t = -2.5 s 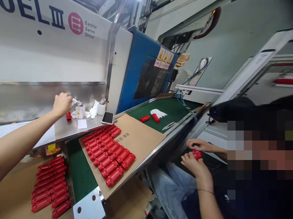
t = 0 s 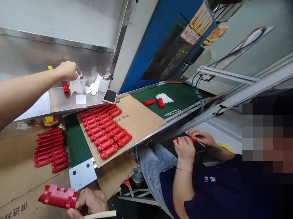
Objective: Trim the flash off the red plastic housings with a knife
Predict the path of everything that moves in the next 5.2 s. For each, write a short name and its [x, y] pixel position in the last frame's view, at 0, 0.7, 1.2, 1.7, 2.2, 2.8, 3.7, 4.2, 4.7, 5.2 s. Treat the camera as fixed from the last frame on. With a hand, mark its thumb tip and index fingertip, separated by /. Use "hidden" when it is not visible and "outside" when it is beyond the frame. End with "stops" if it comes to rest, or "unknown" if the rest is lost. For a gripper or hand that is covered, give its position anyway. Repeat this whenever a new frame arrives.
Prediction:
white wiping cloth: [76, 85] [24, 199] outside outside outside [27, 216] [14, 178] [6, 119] hidden hidden
red plastic housing: [58, 197] [38, 210] outside outside outside outside outside outside outside outside
cream utility knife: [101, 215] [66, 217] outside outside outside outside outside outside outside outside
left hand: [80, 75]/[79, 72] [5, 205]/[15, 198] outside outside outside [5, 218]/[16, 207] [10, 171]/[6, 176] outside/[2, 111] outside outside
right hand: [160, 134]/[158, 142] outside outside outside outside outside outside outside outside outside

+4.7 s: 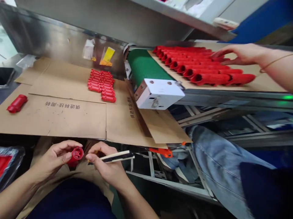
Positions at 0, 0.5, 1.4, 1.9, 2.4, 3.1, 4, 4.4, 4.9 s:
red plastic housing: [76, 156] [60, 154] [63, 147] [64, 148] [65, 150] [56, 151] [62, 157] [63, 156] [60, 146]
cream utility knife: [114, 158] [87, 155] [81, 171] [85, 167] [105, 149] [90, 178] [88, 180] [90, 179] [94, 182]
left hand: [74, 152]/[80, 146] [60, 155]/[62, 141] [57, 148]/[61, 143] [59, 148]/[62, 143] [60, 145]/[63, 140] [55, 147]/[55, 140] [65, 146]/[71, 143] [65, 145]/[72, 142] [57, 138]/[60, 134]
right hand: [85, 154]/[86, 159] [63, 155]/[73, 161] [64, 161]/[57, 152] [64, 160]/[61, 155] [86, 139]/[83, 136] [67, 171]/[60, 166] [62, 176]/[55, 172] [63, 176]/[58, 172] [62, 181]/[57, 177]

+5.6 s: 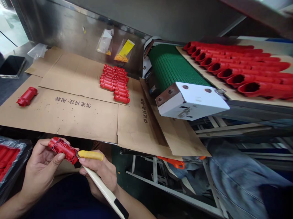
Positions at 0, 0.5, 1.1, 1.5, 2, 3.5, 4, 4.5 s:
red plastic housing: [64, 150] [62, 151] [64, 151] [67, 151] [71, 152] [71, 154] [73, 156] [69, 159]
cream utility knife: [104, 189] [104, 191] [106, 189] [111, 166] [108, 180] [101, 188] [103, 185] [108, 154]
left hand: [64, 151]/[58, 146] [63, 152]/[57, 147] [64, 148]/[57, 144] [67, 151]/[60, 142] [68, 152]/[65, 147] [74, 156]/[69, 153] [73, 156]/[68, 150] [69, 164]/[76, 147]
right hand: [81, 168]/[79, 161] [82, 167]/[79, 162] [81, 169]/[80, 162] [86, 158]/[85, 155] [84, 167]/[81, 160] [82, 164]/[77, 159] [84, 164]/[81, 158] [83, 150]/[85, 157]

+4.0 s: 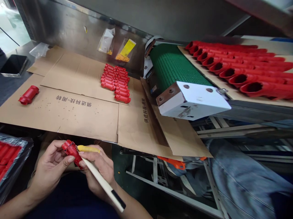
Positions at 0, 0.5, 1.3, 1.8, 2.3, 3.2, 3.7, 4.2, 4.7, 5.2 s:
red plastic housing: [73, 153] [69, 156] [63, 155] [65, 149] [64, 158] [69, 147] [39, 94] [37, 96] stops
cream utility knife: [103, 182] [108, 153] [109, 187] [103, 196] [104, 192] [123, 166] [124, 166] [142, 172] [116, 149] [113, 165]
red plastic housing: [108, 86] [108, 86] [108, 86] [108, 86] [108, 86] [108, 86] [108, 86] [110, 85] [85, 144] [81, 149]
left hand: [74, 153]/[69, 148] [70, 161]/[77, 145] [74, 154]/[69, 148] [73, 152]/[72, 148] [75, 157]/[68, 151] [69, 147]/[69, 138] [42, 95]/[29, 83] [114, 87]/[113, 84] [85, 147]/[87, 141] [70, 149]/[71, 145]
right hand: [84, 162]/[81, 156] [83, 148]/[86, 155] [85, 167]/[81, 158] [84, 169]/[76, 165] [85, 166]/[82, 154] [103, 148]/[102, 142] [106, 148]/[104, 143] [119, 152]/[114, 153] [95, 142]/[98, 147] [93, 151]/[93, 159]

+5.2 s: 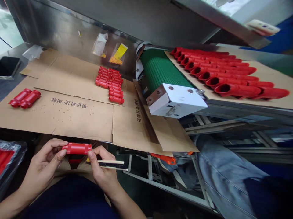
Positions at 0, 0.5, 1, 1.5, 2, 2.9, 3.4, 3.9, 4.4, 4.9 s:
cream utility knife: [108, 163] [105, 180] [105, 175] [103, 157] [103, 178] [103, 182] [98, 192] [115, 156] [99, 180] [98, 182]
red plastic housing: [77, 149] [73, 152] [71, 156] [69, 154] [63, 146] [65, 147] [67, 147] [70, 147] [70, 150] [70, 150]
left hand: [66, 149]/[67, 146] [76, 146]/[68, 143] [62, 134]/[63, 137] [65, 152]/[71, 145] [62, 140]/[62, 133] [64, 140]/[64, 133] [67, 139]/[68, 136] [67, 142]/[66, 136] [74, 152]/[68, 149] [74, 154]/[69, 151]
right hand: [89, 150]/[89, 159] [81, 163]/[82, 166] [80, 164]/[82, 169] [79, 153]/[81, 164] [79, 165]/[76, 155] [76, 171]/[72, 166] [75, 171]/[71, 166] [96, 145]/[95, 141] [80, 160]/[76, 153] [80, 162]/[76, 155]

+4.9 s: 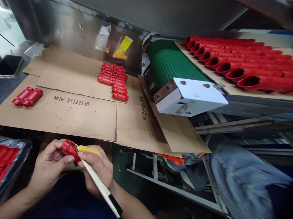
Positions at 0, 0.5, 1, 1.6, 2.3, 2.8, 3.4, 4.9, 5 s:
cream utility knife: [100, 184] [103, 183] [130, 161] [110, 184] [109, 181] [110, 182] [113, 168] [116, 183] [114, 183]
red plastic housing: [71, 150] [72, 151] [69, 157] [65, 150] [66, 152] [64, 151] [69, 153] stops
left hand: [75, 153]/[71, 150] [74, 153]/[70, 149] [70, 146]/[72, 137] [71, 150]/[67, 142] [72, 152]/[70, 145] [69, 151]/[67, 145] [71, 151]/[66, 135] [70, 147]/[70, 137] [68, 147]/[69, 137]
right hand: [82, 162]/[77, 155] [82, 165]/[79, 155] [102, 149]/[96, 148] [87, 161]/[83, 153] [83, 166]/[79, 159] [84, 167]/[81, 159] [84, 159]/[83, 154] [86, 173]/[81, 166] [86, 176]/[80, 167]

